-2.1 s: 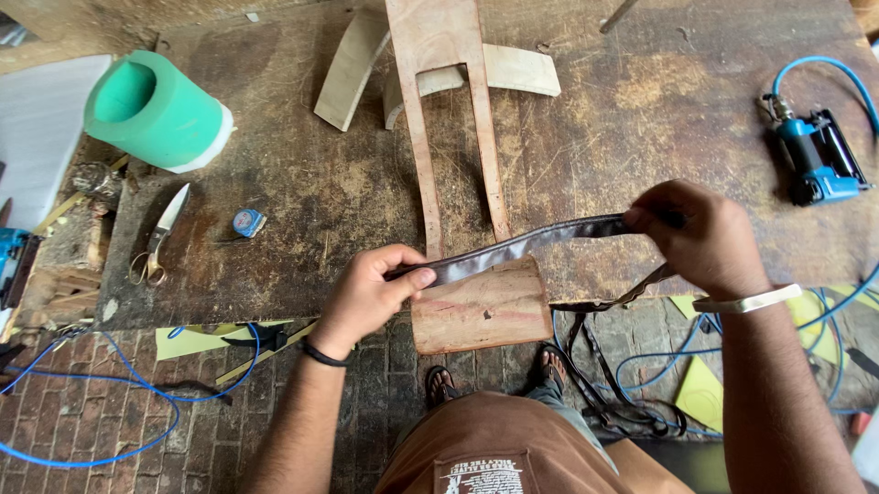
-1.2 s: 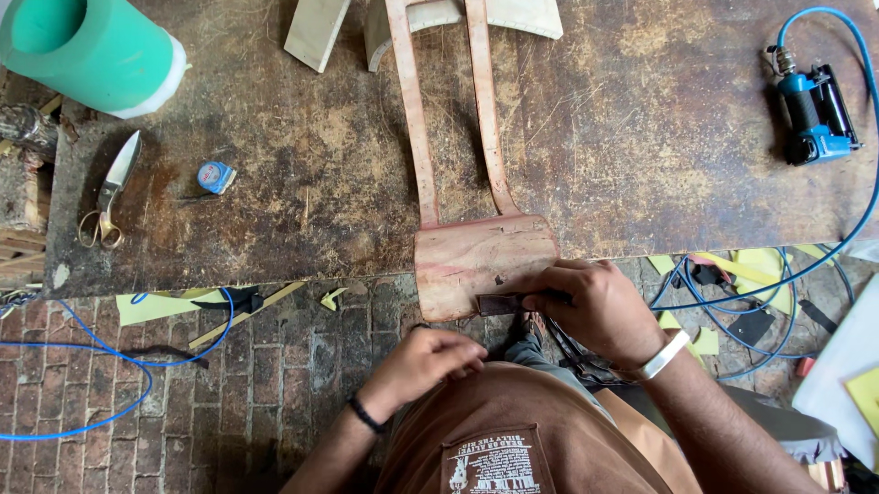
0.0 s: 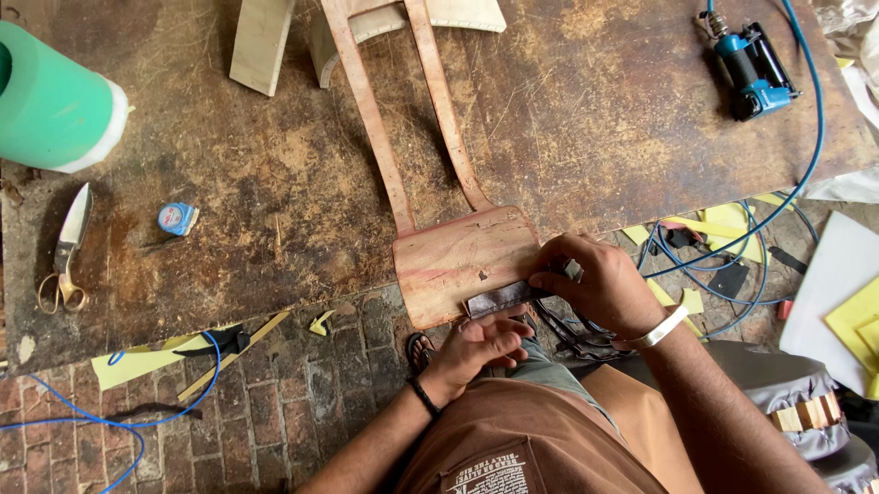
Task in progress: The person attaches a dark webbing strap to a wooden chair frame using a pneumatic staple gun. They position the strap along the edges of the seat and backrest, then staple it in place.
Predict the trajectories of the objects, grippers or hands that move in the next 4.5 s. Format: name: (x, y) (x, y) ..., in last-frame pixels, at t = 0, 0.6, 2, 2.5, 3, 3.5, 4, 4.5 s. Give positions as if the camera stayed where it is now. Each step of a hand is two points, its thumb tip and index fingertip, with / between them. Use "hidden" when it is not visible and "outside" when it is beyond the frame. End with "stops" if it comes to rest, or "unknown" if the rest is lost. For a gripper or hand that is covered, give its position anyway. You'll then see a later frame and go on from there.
dark webbing strap: (503, 296) (490, 311) (516, 300) (505, 294) (515, 270) (508, 278) (507, 280) (471, 290)
blue pneumatic staple gun: (749, 71) (749, 71) (625, 170) (679, 231) (559, 347) (569, 336) (571, 334) (623, 263)
left hand: (509, 332)/(522, 318) (488, 313)/(502, 307) (508, 306)/(510, 302) (504, 299)/(511, 302) (510, 281)/(520, 291) (513, 280)/(527, 294) (516, 283)/(527, 295) (473, 296)/(477, 292)
right hand: (537, 282)/(542, 264) (599, 212)/(607, 194) (637, 167)/(618, 147) (658, 261)/(667, 258) (547, 378)/(558, 374) (557, 366)/(562, 353) (558, 368)/(563, 354) (615, 290)/(632, 290)

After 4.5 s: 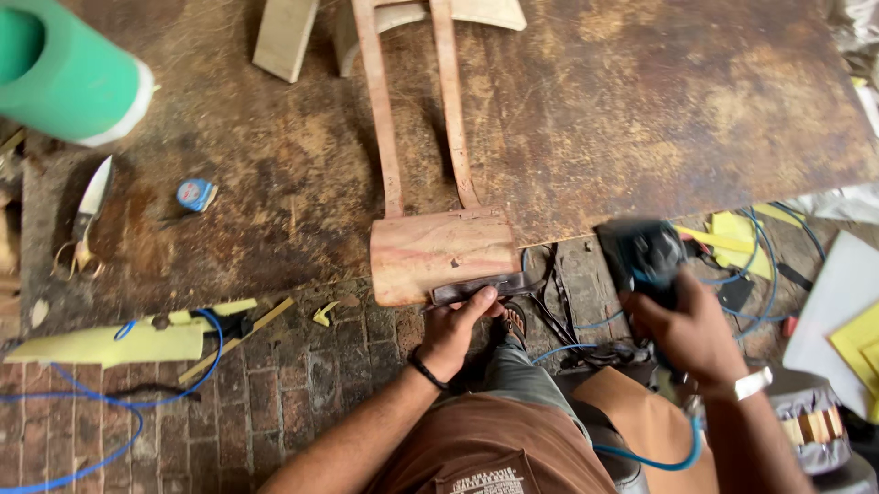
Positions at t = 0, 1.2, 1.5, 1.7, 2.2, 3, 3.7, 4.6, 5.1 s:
dark webbing strap: (483, 287) (474, 271) (467, 269) (459, 269) (460, 269) (482, 241) stops
blue pneumatic staple gun: (648, 274) (566, 152) (566, 152) (566, 152) (566, 152) (566, 152) (566, 152) (556, 173) (548, 206)
left hand: (486, 293)/(489, 290) (515, 279)/(494, 281) (504, 271)/(486, 274) (507, 267)/(487, 275) (489, 266)/(461, 281) (476, 271)/(470, 255) (480, 272)/(480, 250) stops
right hand: (629, 299)/(647, 301) (518, 280)/(506, 278) (515, 252)/(505, 247) (505, 249)/(492, 247) (482, 250)/(464, 239) (488, 215)/(502, 227) (484, 223)/(497, 222) (551, 194)/(546, 174) (563, 234)/(586, 228)

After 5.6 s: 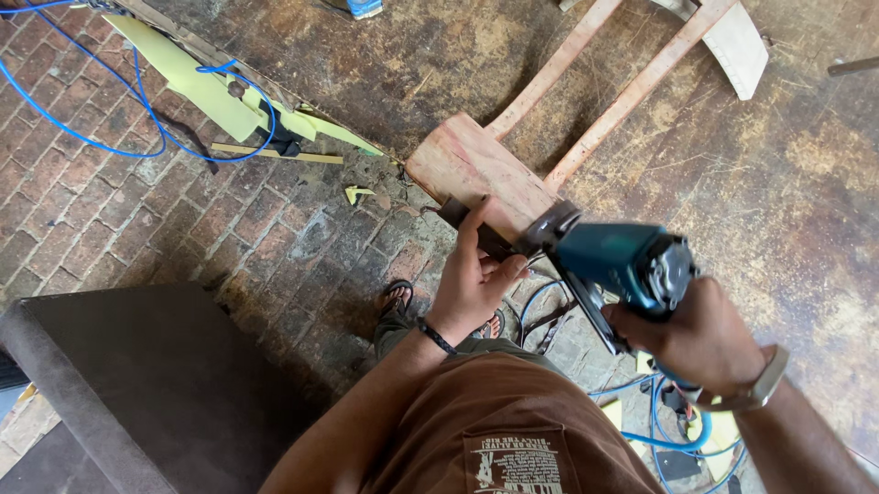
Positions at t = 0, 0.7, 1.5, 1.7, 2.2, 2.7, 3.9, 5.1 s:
dark webbing strap: (543, 231) (550, 239) (550, 227) (543, 230) (524, 251) (570, 308) (713, 218) outside
wooden chair frame: (588, 89) (588, 89) (588, 89) (588, 89) (579, 97) (556, 110) (469, 157) (561, 192)
blue pneumatic staple gun: (626, 277) (592, 309) (625, 285) (710, 278) (714, 275) (712, 330) stops
left hand: (520, 260)/(486, 200) (534, 271)/(493, 200) (530, 271)/(486, 198) (517, 266)/(484, 201) (465, 191)/(445, 133) (452, 316)/(454, 260) (629, 209)/(627, 201) outside
right hand: (611, 313)/(624, 316) (585, 353)/(607, 342) (609, 327)/(631, 334) (698, 305)/(717, 312) (676, 289)/(710, 264) (540, 311)/(530, 308) (680, 238)/(696, 260) (782, 169)/(823, 181)

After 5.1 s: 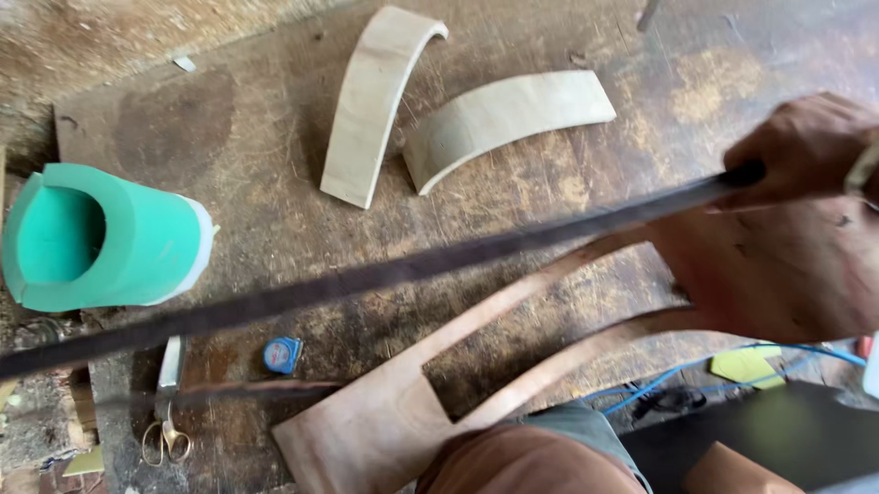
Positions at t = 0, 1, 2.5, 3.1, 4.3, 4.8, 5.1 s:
dark webbing strap: (398, 270) (502, 222) (558, 171) (562, 179) (517, 192) stops
wooden chair frame: (563, 309) (562, 283) (609, 275) (613, 251) (575, 275) stops
blue pneumatic staple gun: (755, 282) (755, 282) (755, 282) (755, 282) (758, 259) (751, 281) (716, 213)
left hand: (53, 259)/(35, 239) (295, 322)/(286, 308) (614, 192)/(617, 170) (661, 141)/(653, 138) (631, 179)/(616, 174) (632, 171)/(616, 163) (624, 181)/(615, 175)
right hand: (709, 192)/(741, 171) (651, 135)/(643, 148) (820, 159)/outside (717, 146)/(749, 106) (728, 279)/(745, 266) (743, 318)/(735, 269) (704, 260)/(708, 212)

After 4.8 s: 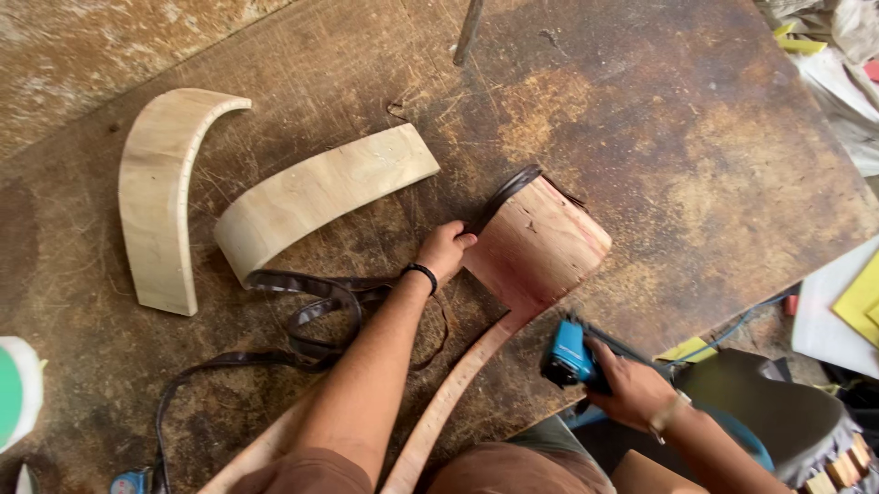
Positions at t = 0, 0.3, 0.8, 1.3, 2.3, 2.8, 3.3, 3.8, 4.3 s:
dark webbing strap: (330, 294) (336, 294) (331, 296) (332, 292) (335, 290) (333, 280) (311, 287) (316, 277) (322, 278)
wooden chair frame: (433, 343) (439, 342) (439, 347) (438, 344) (437, 340) (431, 333) (411, 329) (417, 328) (425, 320)
blue pneumatic staple gun: (584, 360) (513, 320) (471, 280) (469, 277) (526, 312) (509, 343) (484, 341) (464, 340) (454, 297)
left hand: (475, 233)/(465, 221) (472, 242)/(470, 232) (476, 253)/(478, 240) (478, 250)/(478, 238) (476, 252)/(479, 236) (480, 219)/(481, 216) (441, 219)/(439, 216) (469, 237)/(480, 215) (467, 242)/(483, 222)
right hand: (587, 393)/(583, 335) (516, 359)/(524, 298) (476, 312)/(488, 267) (475, 308)/(490, 267) (522, 342)/(537, 288) (515, 386)/(518, 315) (488, 382)/(494, 318) (448, 389)/(468, 313) (436, 344)/(460, 295)

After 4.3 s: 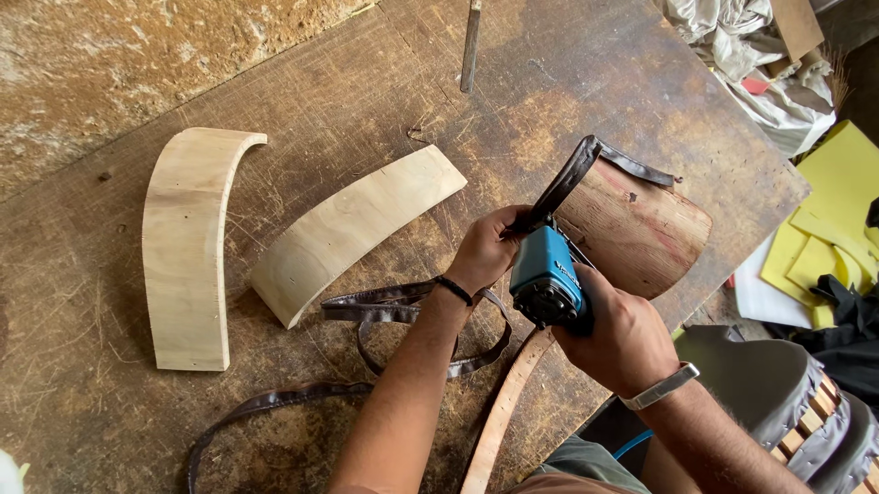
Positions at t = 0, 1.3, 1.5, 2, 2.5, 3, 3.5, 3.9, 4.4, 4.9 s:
dark webbing strap: (385, 305) (382, 297) (381, 299) (382, 305) (381, 306) (382, 305) (373, 331) (375, 340) (373, 361) (366, 396)
wooden chair frame: (494, 322) (486, 339) (482, 343) (480, 347) (486, 343) (497, 339) (495, 343) (500, 349) (508, 343) (507, 342)
blue pneumatic staple gun: (549, 279) (534, 323) (531, 322) (500, 308) (493, 315) (493, 308) (489, 323) (493, 323) (492, 332) (511, 318)
left hand: (526, 236)/(538, 215) (495, 258)/(498, 242) (489, 259)/(488, 250) (489, 260)/(481, 258) (481, 269)/(478, 265) (481, 272)/(476, 273) (470, 291)/(463, 295) (468, 294)/(465, 302) (464, 304)/(460, 312) (445, 337)/(443, 344)
right hand: (559, 319)/(573, 267) (554, 359)/(555, 295) (551, 358)/(556, 298) (514, 346)/(526, 286) (511, 351)/(517, 297) (510, 339)/(517, 297) (504, 358)/(505, 312) (508, 356)/(514, 316) (506, 362)/(504, 327) (507, 349)/(530, 345)

